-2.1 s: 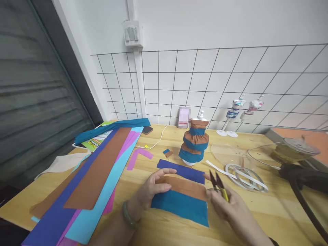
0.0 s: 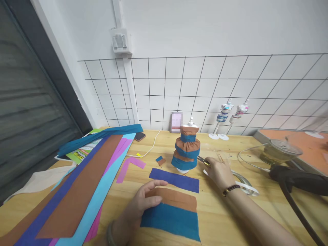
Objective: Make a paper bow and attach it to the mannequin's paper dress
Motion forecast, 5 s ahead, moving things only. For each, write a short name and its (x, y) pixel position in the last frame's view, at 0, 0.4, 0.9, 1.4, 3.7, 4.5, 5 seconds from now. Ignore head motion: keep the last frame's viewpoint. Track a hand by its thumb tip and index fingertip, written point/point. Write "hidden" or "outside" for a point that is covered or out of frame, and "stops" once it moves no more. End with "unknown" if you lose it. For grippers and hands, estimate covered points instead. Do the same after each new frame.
brown and teal paper piece: (171, 212) (171, 212) (171, 212) (171, 211) (165, 203) (175, 193) (168, 193)
yellow and black thread snips: (206, 162) (206, 155) (233, 158) (226, 154) (191, 184) (202, 187) (195, 194)
left hand: (162, 199)/(165, 185) (161, 199)/(165, 186) (162, 199)/(165, 186) (162, 200)/(165, 186) (150, 198)/(155, 179) (160, 187)/(160, 171) (159, 184)/(162, 172)
right hand: (206, 163)/(207, 166) (207, 160)/(208, 156) (228, 158)/(228, 162) (225, 160)/(225, 157) (187, 181)/(184, 195) (184, 197)/(185, 187) (176, 200)/(179, 191)

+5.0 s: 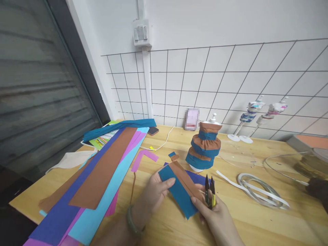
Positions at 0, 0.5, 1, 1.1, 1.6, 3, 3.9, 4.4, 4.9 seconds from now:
brown and teal paper piece: (182, 187) (171, 214) (173, 219) (173, 219) (171, 218) (172, 221) (180, 199) (186, 194) (190, 197)
yellow and black thread snips: (211, 193) (204, 197) (197, 202) (197, 203) (196, 201) (194, 201) (240, 216) (252, 219) (252, 219)
left hand: (175, 177)/(177, 166) (182, 195)/(177, 198) (183, 199)/(178, 208) (184, 200)/(176, 208) (183, 200)/(173, 205) (184, 203)/(174, 207) (173, 178)/(173, 173) (174, 177)/(175, 172) (181, 185)/(182, 181)
right hand: (191, 195)/(193, 188) (205, 190)/(196, 199) (197, 198)/(192, 209) (196, 198)/(191, 210) (196, 197)/(193, 211) (193, 197)/(195, 214) (226, 203)/(231, 204) (193, 203)/(192, 197) (197, 199)/(196, 188)

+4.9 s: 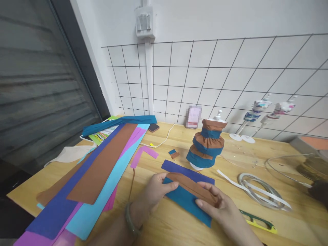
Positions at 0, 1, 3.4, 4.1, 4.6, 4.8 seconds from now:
brown and teal paper piece: (190, 195) (188, 191) (188, 227) stops
yellow and black thread snips: (255, 221) (255, 221) (230, 215) (192, 209) stops
left hand: (181, 184)/(182, 179) (178, 179)/(181, 177) (185, 204)/(186, 205) (186, 209)/(190, 209) stops
right hand: (198, 198)/(196, 187) (202, 192)/(198, 180) (223, 208)/(215, 204) (194, 212)/(183, 203) (190, 209)/(179, 198) (190, 209)/(179, 199)

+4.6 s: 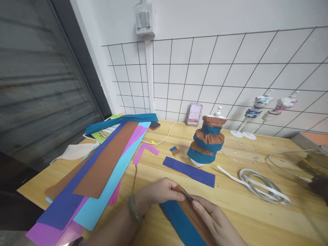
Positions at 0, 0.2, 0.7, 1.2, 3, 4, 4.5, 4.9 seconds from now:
brown and teal paper piece: (187, 219) (187, 219) (187, 220) (187, 219) (189, 217) (186, 199) (183, 189) (180, 189)
yellow and black thread snips: (191, 200) (191, 200) (191, 200) (193, 199) (208, 195) (268, 217) stops
left hand: (186, 200)/(192, 201) (186, 199)/(191, 201) (188, 200)/(192, 203) (188, 198)/(189, 201) (187, 193)/(188, 197) (173, 175)/(177, 175) (183, 182)/(183, 172) (180, 176)/(179, 170)
right hand: (191, 202)/(180, 192) (191, 202)/(180, 193) (191, 201)/(179, 193) (192, 197)/(181, 202) (207, 195)/(201, 197) (197, 201)/(195, 181) (191, 195)/(192, 180) (191, 196)/(190, 183)

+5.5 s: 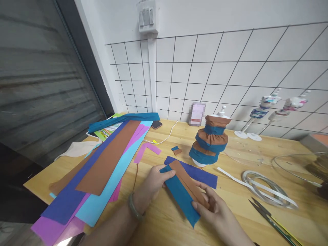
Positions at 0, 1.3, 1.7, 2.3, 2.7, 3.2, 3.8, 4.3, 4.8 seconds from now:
brown and teal paper piece: (184, 191) (193, 182) (198, 193) (184, 171) (187, 173) (185, 174) (185, 177) (185, 180) (184, 180)
left hand: (177, 172)/(179, 172) (182, 177)/(183, 170) (192, 204)/(194, 195) (189, 186)/(191, 180) (193, 190)/(194, 186) (190, 183)/(190, 183) (190, 186)/(190, 182) (190, 189)/(190, 183) (190, 189)/(188, 183)
right hand: (193, 198)/(192, 183) (208, 184)/(209, 173) (212, 182)/(212, 172) (194, 196)/(203, 197) (193, 195)/(203, 200) (190, 198)/(195, 203) (188, 203)/(187, 200) (187, 206)/(184, 199) (188, 207)/(184, 200)

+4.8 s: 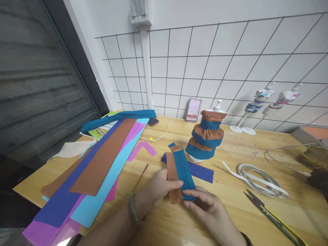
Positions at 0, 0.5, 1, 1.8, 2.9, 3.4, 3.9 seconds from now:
brown and teal paper piece: (181, 176) (180, 177) (181, 177) (181, 179) (190, 180) (190, 177) (188, 184)
left hand: (187, 185)/(185, 179) (186, 184)/(186, 178) (185, 185)/(186, 180) (184, 180)/(185, 175) (185, 189)/(191, 193) (185, 186)/(191, 190) (189, 187)/(190, 187)
right hand: (185, 203)/(181, 196) (185, 201)/(181, 197) (185, 203)/(181, 198) (184, 207)/(179, 195) (192, 197)/(191, 192) (196, 193)/(192, 186) (212, 199)/(209, 180)

